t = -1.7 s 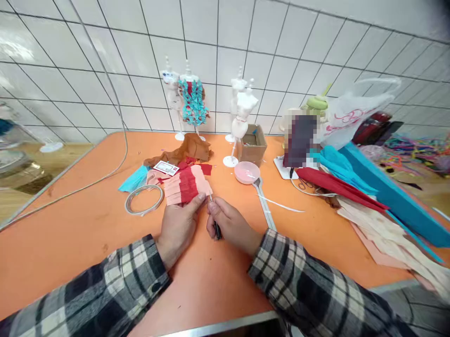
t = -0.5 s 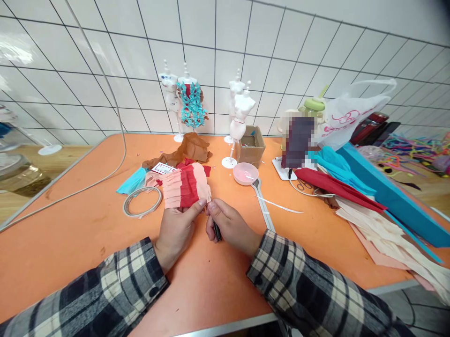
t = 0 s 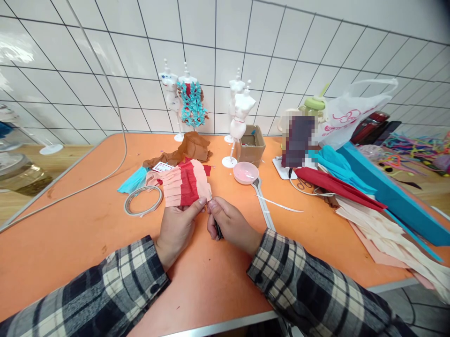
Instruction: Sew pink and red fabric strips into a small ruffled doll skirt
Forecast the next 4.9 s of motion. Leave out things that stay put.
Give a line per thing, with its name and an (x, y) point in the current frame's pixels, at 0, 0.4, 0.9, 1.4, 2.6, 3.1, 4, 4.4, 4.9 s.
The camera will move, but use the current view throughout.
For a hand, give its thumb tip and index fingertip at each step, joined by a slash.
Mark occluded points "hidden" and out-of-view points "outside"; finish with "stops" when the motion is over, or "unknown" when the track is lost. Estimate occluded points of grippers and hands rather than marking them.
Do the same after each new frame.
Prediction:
left hand: (208, 197)/(201, 189) (210, 200)/(202, 192) (212, 200)/(203, 198) (205, 199)/(202, 187) (204, 192)/(198, 176) (198, 189)/(188, 174) (204, 192)/(198, 178) (204, 193)/(199, 179) (202, 192)/(199, 185)

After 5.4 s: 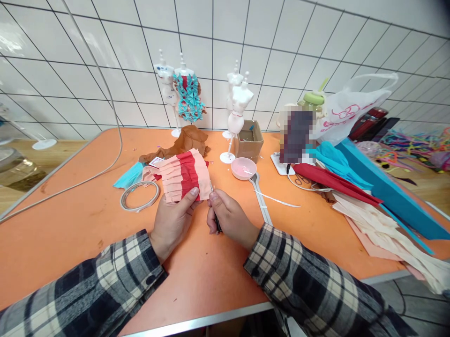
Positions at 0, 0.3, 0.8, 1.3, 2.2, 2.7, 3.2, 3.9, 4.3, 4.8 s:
pink and red pleated doll skirt: (186, 177) (185, 176) (186, 176) (184, 175) (183, 175) (189, 178) (191, 179) (189, 177) (211, 197) (211, 218)
small black thread snips: (217, 220) (216, 220) (217, 220) (216, 220) (215, 220) (217, 220) (217, 219) (223, 204) (238, 181) (224, 193)
left hand: (201, 187)/(195, 171) (199, 186)/(193, 171) (201, 188)/(195, 172) (199, 186)/(196, 178) (197, 185)/(190, 171) (202, 187)/(201, 178) (203, 189)/(202, 177) (203, 189)/(202, 180) (216, 206)/(217, 196) (210, 205)/(205, 205)
right hand: (208, 192)/(210, 208) (210, 191)/(209, 208) (208, 191)/(209, 207) (209, 191)/(208, 207) (208, 192)/(207, 209) (211, 190)/(210, 208) (213, 190)/(211, 207) (220, 181)/(218, 197) (225, 180)/(227, 183) (210, 195)/(214, 193)

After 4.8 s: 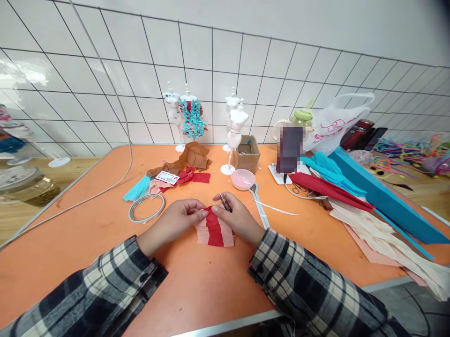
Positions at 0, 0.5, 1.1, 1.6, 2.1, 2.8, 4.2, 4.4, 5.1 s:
pink and red pleated doll skirt: (214, 227) (209, 221) (210, 225) (207, 225) (207, 224) (208, 208) (182, 202) (182, 199) (186, 203)
small black thread snips: (226, 203) (223, 203) (222, 203) (219, 205) (223, 199) (231, 200) (224, 211) (213, 218) (209, 222)
left hand: (213, 215)/(208, 215) (207, 207)/(202, 215) (209, 209)/(205, 216) (208, 209)/(202, 217) (208, 209)/(203, 216) (205, 214)/(213, 209) (188, 208)/(187, 204) (187, 201)/(189, 196) (197, 213)/(196, 208)
right hand: (212, 205)/(217, 203) (218, 202)/(219, 209) (216, 203)/(218, 208) (217, 203)/(221, 210) (222, 195)/(222, 204) (214, 202)/(217, 201) (216, 219)/(213, 219) (211, 212)/(208, 227) (206, 220)/(206, 232)

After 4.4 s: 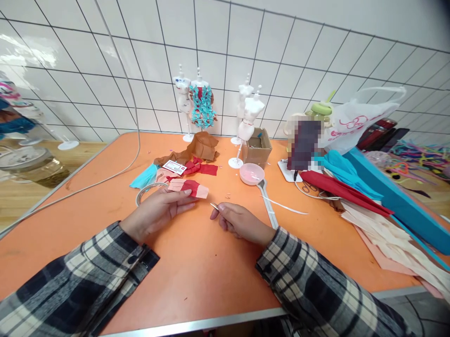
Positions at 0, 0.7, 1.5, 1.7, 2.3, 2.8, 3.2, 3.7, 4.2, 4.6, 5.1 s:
pink and red pleated doll skirt: (189, 189) (193, 194) (195, 191) (195, 190) (197, 191) (197, 190) (198, 191) (201, 194) stops
small black thread snips: (219, 211) (215, 215) (214, 212) (215, 210) (214, 210) (215, 210) (216, 211) (214, 216) stops
left hand: (193, 191)/(196, 187) (204, 204)/(202, 199) (206, 202)/(200, 197) (204, 203)/(201, 195) (205, 205)/(203, 196) (206, 204)/(202, 194) (208, 206)/(204, 197) (206, 212)/(202, 203) stops
right hand: (217, 205)/(214, 219) (212, 212)/(212, 224) (212, 210)/(215, 226) (213, 208)/(214, 224) (212, 210)/(217, 224) (213, 210)/(218, 223) (214, 208)/(217, 224) (211, 213)/(218, 230) stops

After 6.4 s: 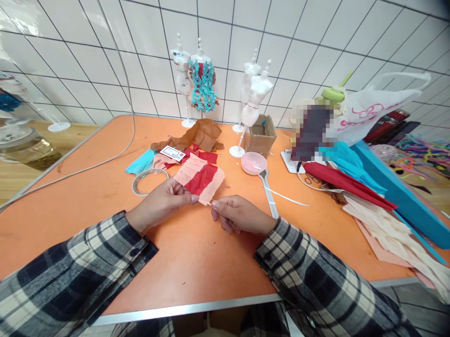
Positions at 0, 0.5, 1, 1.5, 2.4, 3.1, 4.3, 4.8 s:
pink and red pleated doll skirt: (200, 178) (200, 178) (200, 178) (197, 173) (197, 172) (194, 168) (196, 171) (200, 174)
small black thread snips: (213, 206) (213, 206) (214, 205) (221, 209) (220, 207) (222, 205) (221, 212) (216, 209)
left hand: (204, 200)/(200, 188) (205, 201)/(201, 187) (205, 202)/(200, 188) (204, 198)/(200, 184) (205, 200)/(202, 182) (200, 195)/(196, 180) (205, 192)/(204, 177) (208, 199)/(206, 184)
right hand: (208, 203)/(216, 221) (209, 203)/(216, 221) (210, 202)/(217, 220) (211, 199)/(216, 217) (211, 199)/(217, 216) (213, 193)/(217, 212) (212, 193)/(213, 215) (208, 200)/(216, 217)

